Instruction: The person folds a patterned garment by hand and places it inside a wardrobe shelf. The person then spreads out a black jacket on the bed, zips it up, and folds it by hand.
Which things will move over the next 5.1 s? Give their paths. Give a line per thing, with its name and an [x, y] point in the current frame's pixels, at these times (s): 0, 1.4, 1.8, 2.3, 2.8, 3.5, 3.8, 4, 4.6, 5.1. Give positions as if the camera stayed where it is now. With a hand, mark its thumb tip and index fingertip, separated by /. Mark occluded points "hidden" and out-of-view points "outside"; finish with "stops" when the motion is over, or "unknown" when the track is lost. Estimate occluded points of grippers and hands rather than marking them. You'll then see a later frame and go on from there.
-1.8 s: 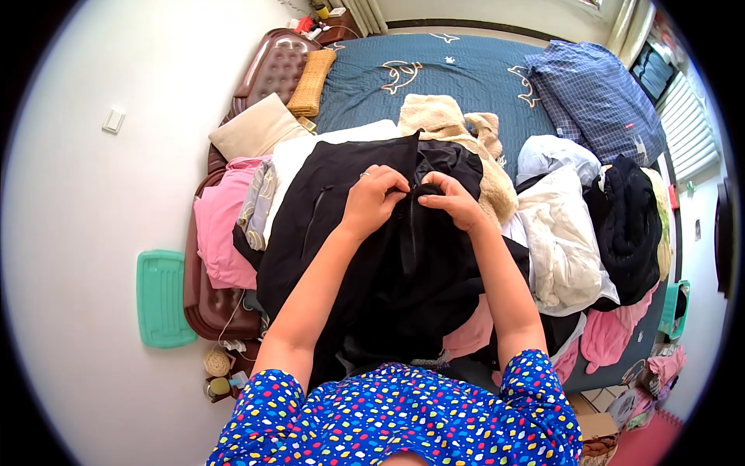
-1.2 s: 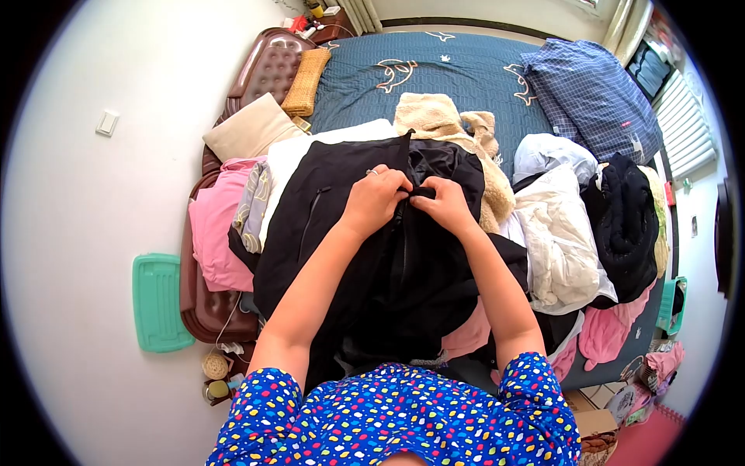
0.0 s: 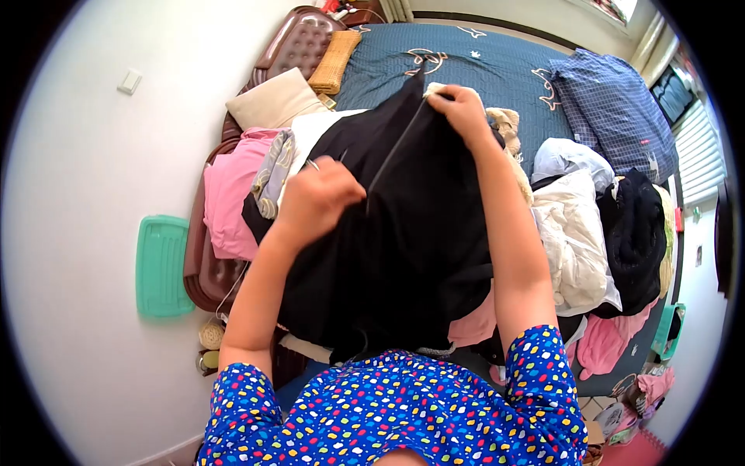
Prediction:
black zip-up jacket: [390, 233] [386, 236] [394, 249] [380, 243] [398, 245] [400, 248] [395, 235] [388, 241] [371, 264] [394, 249]
left hand: [355, 194]/[354, 194] [370, 217]/[370, 214] [369, 267]/[367, 267] [345, 244]/[345, 239] [370, 245]/[371, 241] [369, 274]/[368, 274] [357, 301]/[356, 301] [338, 327]/[328, 319] [254, 342]/[274, 331] [305, 333]/[317, 333]
right hand: [428, 97]/[430, 97] [388, 215]/[381, 183] [392, 195]/[382, 193] [360, 289]/[376, 272] [388, 299]/[381, 281] [373, 228]/[387, 233] [370, 200]/[384, 203] [391, 239]/[393, 236] [406, 397]/[406, 399] [360, 338]/[364, 335]

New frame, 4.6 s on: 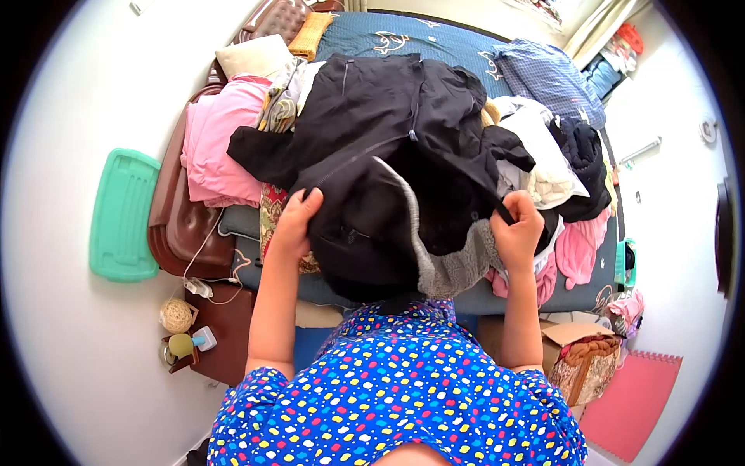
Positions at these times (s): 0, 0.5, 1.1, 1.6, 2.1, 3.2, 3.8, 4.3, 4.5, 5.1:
black zip-up jacket: [398, 151] [400, 159] [402, 150] [398, 168] [386, 162] [392, 181] [392, 197] [390, 192] [391, 186] [394, 185]
left hand: [319, 187]/[336, 184] [341, 223]/[349, 229] [412, 160]/[390, 158] [409, 139]/[399, 135] [388, 200]/[380, 201] [354, 304]/[339, 287] [357, 360]/[372, 352] [360, 333]/[356, 318] [392, 309]/[398, 294] [406, 310]/[405, 309]
right hand: [496, 217]/[501, 210] [407, 212]/[412, 208] [417, 172]/[417, 168] [399, 230]/[402, 227] [404, 207]/[404, 204] [405, 301]/[416, 280] [436, 287]/[413, 284] [435, 295]/[417, 298] [436, 296]/[417, 300] [449, 285]/[454, 274]

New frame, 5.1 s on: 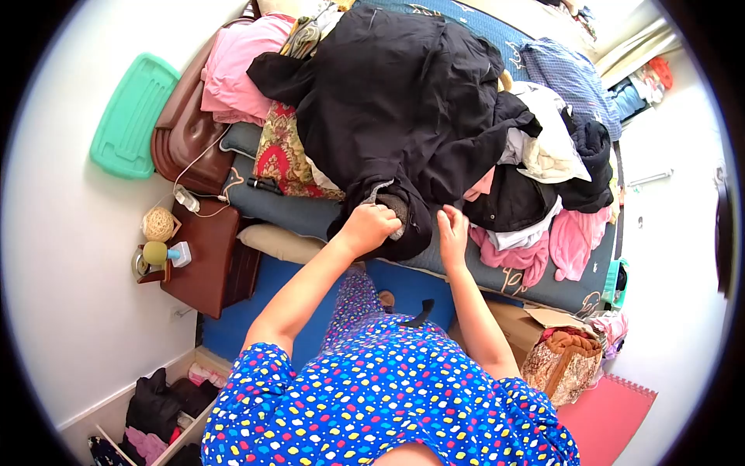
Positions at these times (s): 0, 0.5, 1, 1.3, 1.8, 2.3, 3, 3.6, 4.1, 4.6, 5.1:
black zip-up jacket: [398, 112] [401, 109] [409, 108] [410, 106] [411, 109] [407, 109] [398, 105] [400, 102] [405, 101] stops
left hand: [389, 228]/[389, 228] [362, 230]/[368, 225] [413, 208]/[426, 190] [423, 178]/[418, 170] [405, 184]/[417, 167] [419, 183]/[425, 167] [371, 216]/[376, 215] [368, 195]/[372, 186] [388, 202]/[394, 193] [374, 196]/[380, 184] [371, 199]/[372, 195]
right hand: [439, 214]/[445, 207] [442, 187]/[443, 175] [433, 210]/[428, 177] [452, 207]/[450, 185] [458, 202]/[451, 203] [429, 205]/[438, 203] [452, 166]/[447, 159] [458, 183]/[466, 173] [414, 208]/[419, 213] [409, 214]/[413, 200] [401, 182]/[399, 180]

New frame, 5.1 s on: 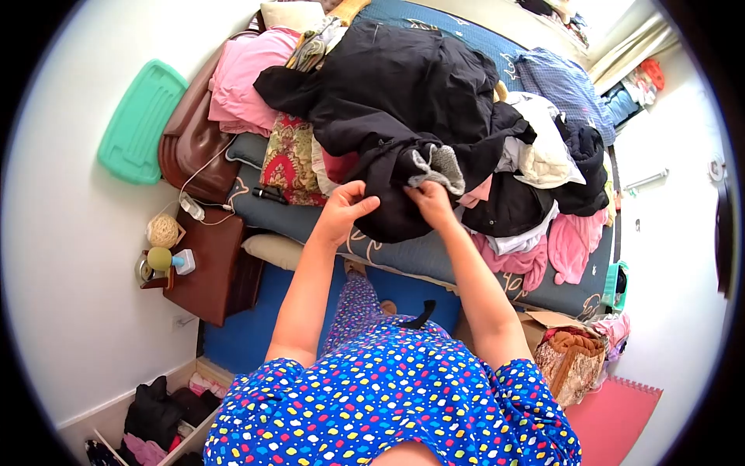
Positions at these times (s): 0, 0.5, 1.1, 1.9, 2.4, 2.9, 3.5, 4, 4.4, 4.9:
black zip-up jacket: [407, 110] [404, 101] [405, 113] [416, 122] [409, 117] [416, 117] [423, 95] [444, 93] [440, 100] [463, 79]
left hand: [377, 203]/[377, 199] [371, 176]/[343, 167] [373, 198]/[364, 203] [391, 257]/[390, 209] [367, 185]/[379, 169] [403, 123]/[413, 95] [419, 85]/[413, 56] [467, 71]/[460, 57] [487, 77]/[473, 66] [494, 67]/[494, 61]
right hand: [403, 188]/[402, 187] [440, 137]/[431, 139] [384, 195]/[374, 193] [418, 264]/[414, 260] [486, 165]/[499, 177] [500, 216]/[502, 217] [512, 138]/[518, 132] [491, 110]/[504, 115] [469, 126]/[488, 125] [480, 99]/[484, 87]

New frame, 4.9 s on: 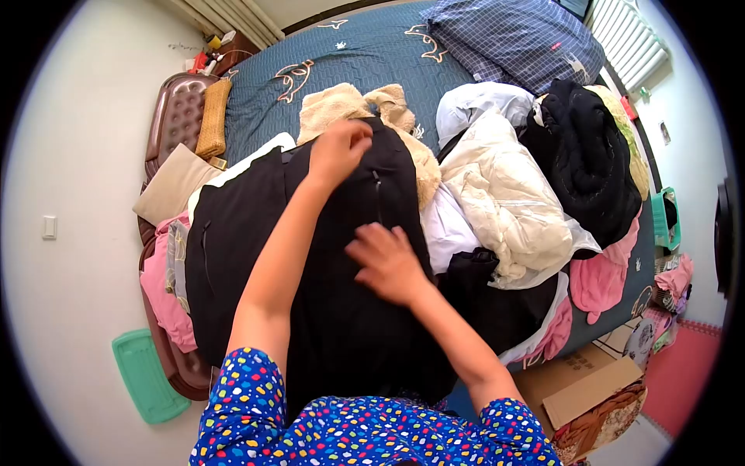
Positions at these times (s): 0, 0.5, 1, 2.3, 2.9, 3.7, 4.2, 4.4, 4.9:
black zip-up jacket: [320, 268] [318, 274] [315, 275] [284, 287] [287, 295] [280, 302] [281, 297] [281, 299] [296, 300]
left hand: [372, 151]/[368, 132] [385, 195]/[375, 184] [385, 203]/[383, 206] [376, 289]/[353, 249] [222, 222]/[217, 216] [204, 241]/[208, 242] [206, 276]/[205, 278] [213, 309]/[213, 311] [262, 320]/[229, 299]
right hand: [368, 267]/[361, 246] [385, 159]/[415, 144] [383, 159]/[389, 156] [358, 159]/[371, 124] [227, 251]/[217, 247] [214, 224]/[222, 222] [210, 212]/[219, 211] [212, 212]/[222, 210] [229, 277]/[211, 263]

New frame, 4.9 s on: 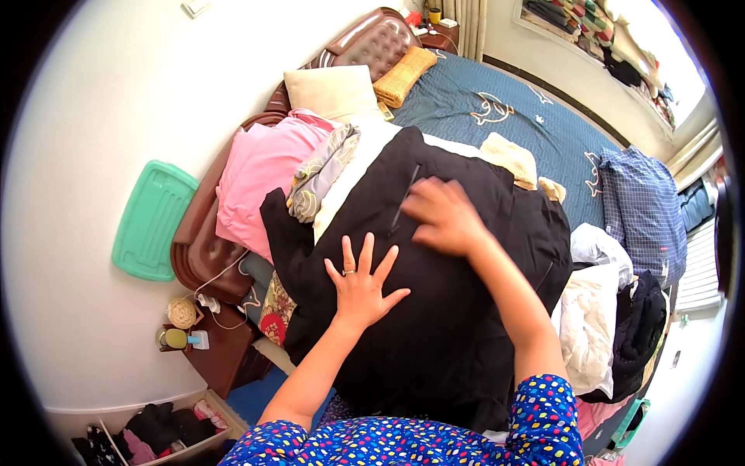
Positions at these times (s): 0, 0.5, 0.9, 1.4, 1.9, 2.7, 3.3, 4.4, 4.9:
left hand: [405, 290]/[396, 248] [403, 284]/[393, 244] [410, 281]/[394, 241] [329, 273]/[312, 244] [345, 287]/[332, 261] [404, 371]/[375, 323] [311, 299]/[276, 280] unknown
right hand: [420, 232]/[411, 204] [437, 282]/[431, 252] [534, 278]/[554, 259] [522, 352]/[538, 340] [472, 302]/[490, 279] [505, 325]/[527, 306] [539, 322]/[554, 316] [408, 206]/[400, 179] [528, 220]/[530, 204]

